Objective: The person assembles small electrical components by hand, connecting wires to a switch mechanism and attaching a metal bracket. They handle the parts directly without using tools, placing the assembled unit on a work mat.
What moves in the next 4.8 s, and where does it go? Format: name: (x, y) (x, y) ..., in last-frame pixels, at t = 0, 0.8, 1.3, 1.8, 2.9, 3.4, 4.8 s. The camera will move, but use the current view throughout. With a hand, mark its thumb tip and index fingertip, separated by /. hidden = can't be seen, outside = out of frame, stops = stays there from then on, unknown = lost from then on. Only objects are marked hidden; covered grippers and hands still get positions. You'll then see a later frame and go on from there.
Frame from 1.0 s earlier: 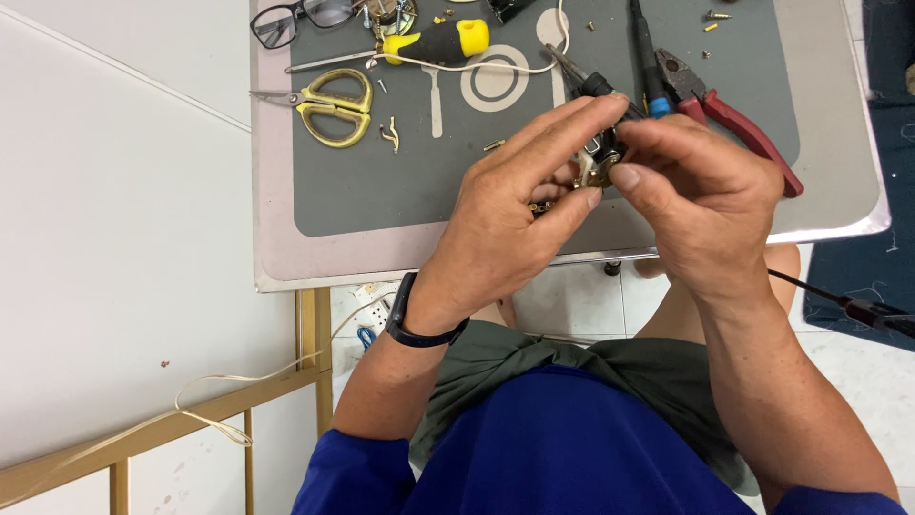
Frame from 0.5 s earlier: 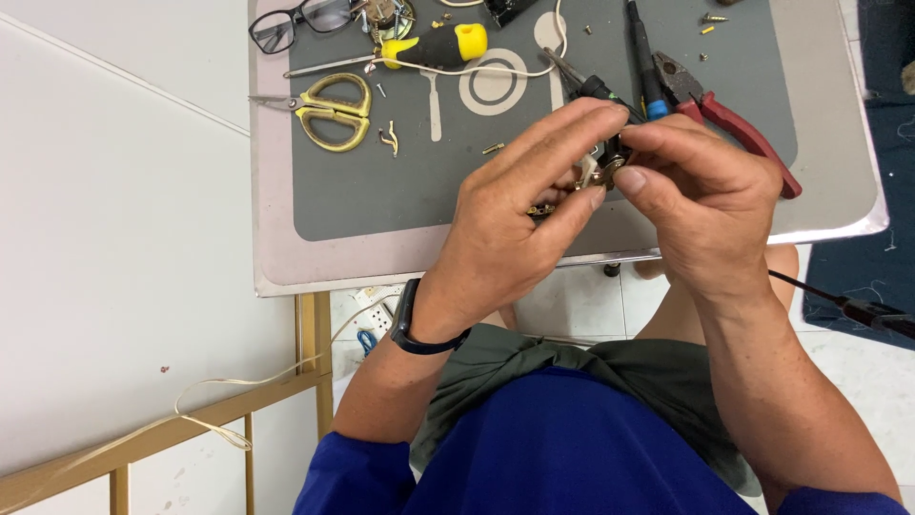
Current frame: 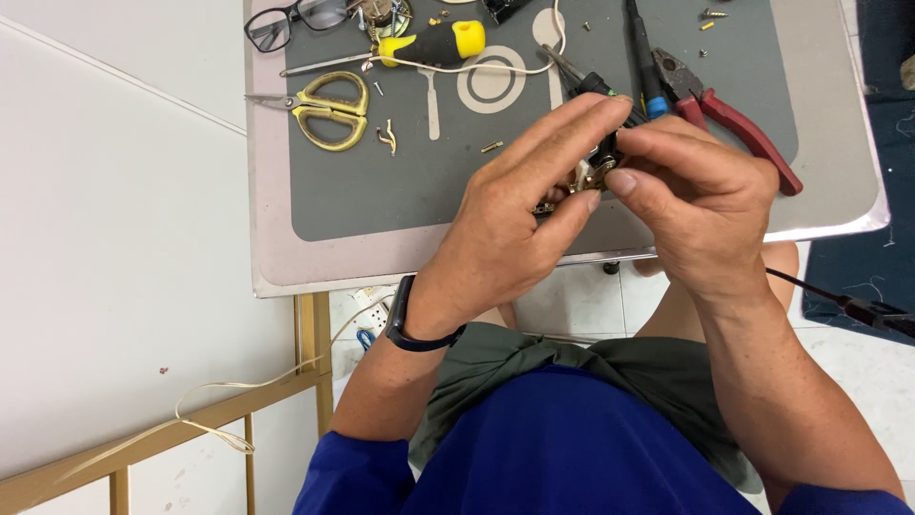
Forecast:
small metal and plastic switch mechanism: (595, 162) (597, 153) (600, 155) (611, 147) (603, 148) (630, 146) (523, 198)
black switch base with brass contacts: (543, 209) (543, 209) (543, 209) (543, 209) (543, 209) (543, 209) (509, 222)
left hand: (584, 194)/(619, 111) (595, 191)/(606, 82) (601, 184)/(597, 90) (596, 190)/(599, 97) (604, 132)/(608, 111) (489, 221)/(483, 167) (524, 203)/(530, 194)
right hand: (609, 174)/(619, 138) (607, 167)/(617, 130) (614, 166)/(622, 131) (627, 144)/(640, 112) (610, 163)/(629, 124) (635, 157)/(661, 127) (532, 199)/(551, 152)

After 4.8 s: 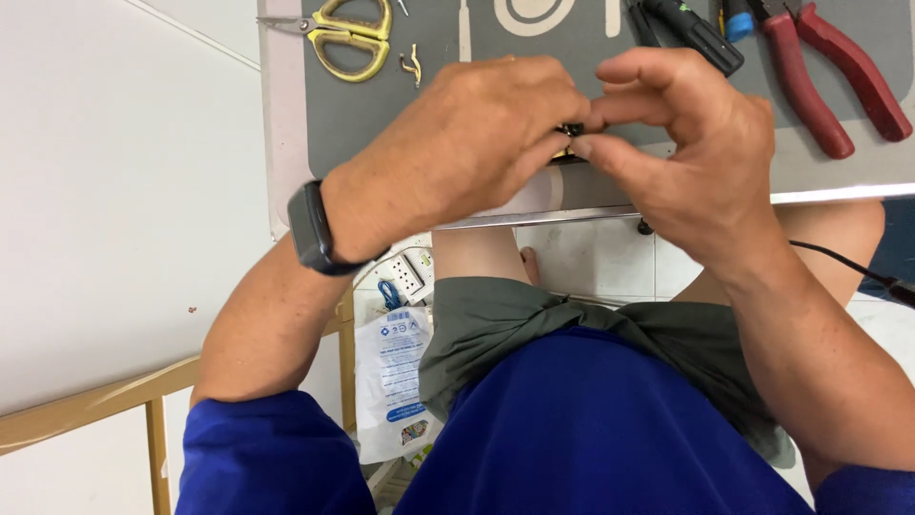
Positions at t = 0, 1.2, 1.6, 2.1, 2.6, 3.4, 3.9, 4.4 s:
small metal and plastic switch mechanism: (569, 132) (556, 135) (552, 133) (547, 130) (548, 129) (547, 133) stops
left hand: (570, 138)/(579, 126) (552, 131)/(543, 142) (550, 136)/(567, 134) (544, 144)/(567, 102) (553, 148)/(561, 107) (553, 145)/(560, 117) (548, 164)/(550, 110) (550, 168)/(542, 131)
right hand: (578, 134)/(609, 73) (580, 156)/(588, 112) (581, 143)/(582, 117) (581, 147)/(586, 115) (583, 140)/(586, 111) (554, 116)/(562, 125) (553, 123)/(563, 127) (553, 123)/(563, 126)

